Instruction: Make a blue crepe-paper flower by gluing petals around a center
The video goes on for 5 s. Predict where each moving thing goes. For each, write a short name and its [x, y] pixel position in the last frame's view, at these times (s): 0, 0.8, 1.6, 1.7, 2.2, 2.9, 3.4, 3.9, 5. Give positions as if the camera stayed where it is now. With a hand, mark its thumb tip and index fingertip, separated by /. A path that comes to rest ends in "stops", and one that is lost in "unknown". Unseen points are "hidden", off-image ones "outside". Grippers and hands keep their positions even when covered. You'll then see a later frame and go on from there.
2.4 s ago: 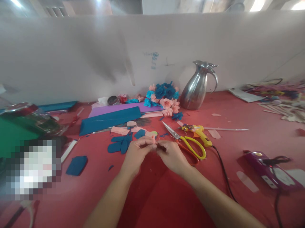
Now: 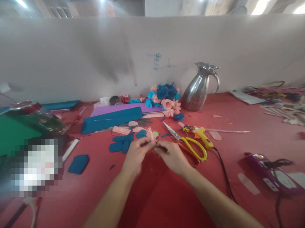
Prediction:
pink rolled paper flower center: [151, 135] [154, 138] [155, 140] [156, 140] [156, 140] [155, 139] [155, 138] [152, 135] [158, 135]
left hand: [156, 142]/[157, 143] [157, 143]/[157, 145] [157, 144]/[158, 147] [158, 145]/[158, 147] [158, 145]/[159, 147] [158, 144]/[159, 146] [158, 144]/[158, 146] [157, 142]/[156, 145] [161, 145]/[162, 148]
right hand: [155, 149]/[152, 153] [156, 150]/[151, 153] [158, 151]/[155, 155] [158, 150]/[155, 155] [157, 149]/[155, 152] [158, 151]/[151, 152] [156, 151]/[152, 152] [156, 146]/[155, 142] [157, 140]/[156, 144]

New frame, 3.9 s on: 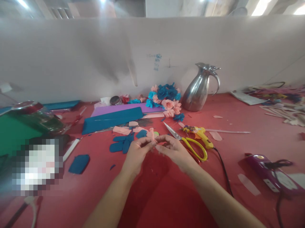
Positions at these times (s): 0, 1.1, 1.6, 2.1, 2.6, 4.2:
pink rolled paper flower center: [152, 135] [159, 136] [159, 136] [160, 135] [160, 135] hidden
left hand: [157, 142]/[156, 145] [161, 145]/[162, 148] stops
right hand: [156, 146]/[155, 142] [157, 141]/[156, 144] [158, 140]/[158, 144] [157, 140]/[158, 144] [158, 141]/[157, 144] [156, 151]/[152, 151]

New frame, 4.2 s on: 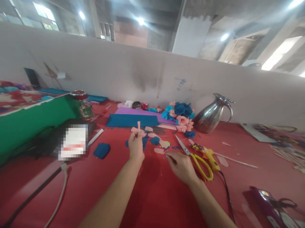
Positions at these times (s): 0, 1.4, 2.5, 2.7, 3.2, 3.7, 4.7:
pink rolled paper flower center: hidden [143, 130] [145, 142] [142, 140] [142, 140] [143, 141] [151, 148]
blue crepe-paper petal: [154, 141] [154, 143] [157, 152] [155, 151] [154, 152] [152, 151] [150, 163]
yellow hot glue gun: [208, 154] [208, 154] [208, 154] [208, 154] [208, 154] [211, 149] [173, 164]
right hand: [169, 156]/[164, 155] [158, 143]/[157, 145] [159, 149]/[160, 151] [159, 149]/[161, 151] [189, 147]/[188, 148] [206, 156]/[208, 158] [170, 171]/[169, 167]

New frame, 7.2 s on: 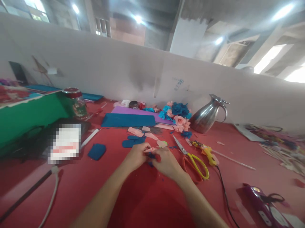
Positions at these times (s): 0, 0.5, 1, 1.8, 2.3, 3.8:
pink rolled paper flower center: [150, 149] [151, 138] [160, 142] [162, 144] [162, 144] [166, 144]
blue crepe-paper petal: [151, 158] [168, 143] [168, 143] [168, 144] stops
left hand: [150, 158]/[151, 154] [153, 142]/[154, 146] [164, 149]/[161, 154] [165, 151]/[163, 156] [163, 151]/[161, 151] [162, 147]/[159, 150]
right hand: [153, 159]/[148, 158] [171, 141]/[168, 143] [172, 140]/[169, 143] [170, 141]/[167, 145] [169, 141]/[166, 145] [166, 146]/[164, 146]

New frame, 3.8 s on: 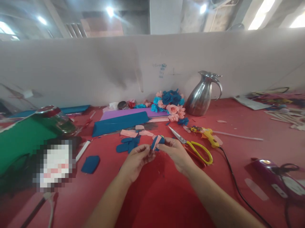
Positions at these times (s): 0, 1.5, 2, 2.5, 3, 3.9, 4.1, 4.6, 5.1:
pink rolled paper flower center: [157, 142] [156, 142] [155, 141] [154, 141] [153, 140] [156, 142] [155, 143] [151, 146] [153, 141]
blue crepe-paper petal: [157, 143] [158, 144] [156, 141] [154, 141] [154, 139] [156, 142] [155, 143] [151, 147] [153, 141]
right hand: [156, 145]/[155, 145] [157, 144]/[156, 146] [155, 147]/[157, 150] [157, 148]/[152, 150] [154, 154]/[144, 151] [155, 148]/[155, 149] [155, 148]/[155, 150] [151, 151]/[149, 150] [153, 150]/[153, 141]

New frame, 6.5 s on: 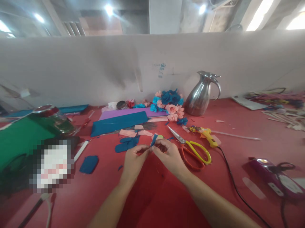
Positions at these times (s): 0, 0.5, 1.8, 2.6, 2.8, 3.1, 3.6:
pink rolled paper flower center: [154, 140] [153, 140] [147, 140] [145, 138] stops
blue crepe-paper petal: [154, 140] [153, 140] [147, 139] [145, 137] stops
yellow hot glue gun: [205, 134] [205, 134] hidden [166, 138] stops
left hand: [152, 149]/[153, 145] [153, 149]/[152, 146] [147, 147]/[147, 145] stops

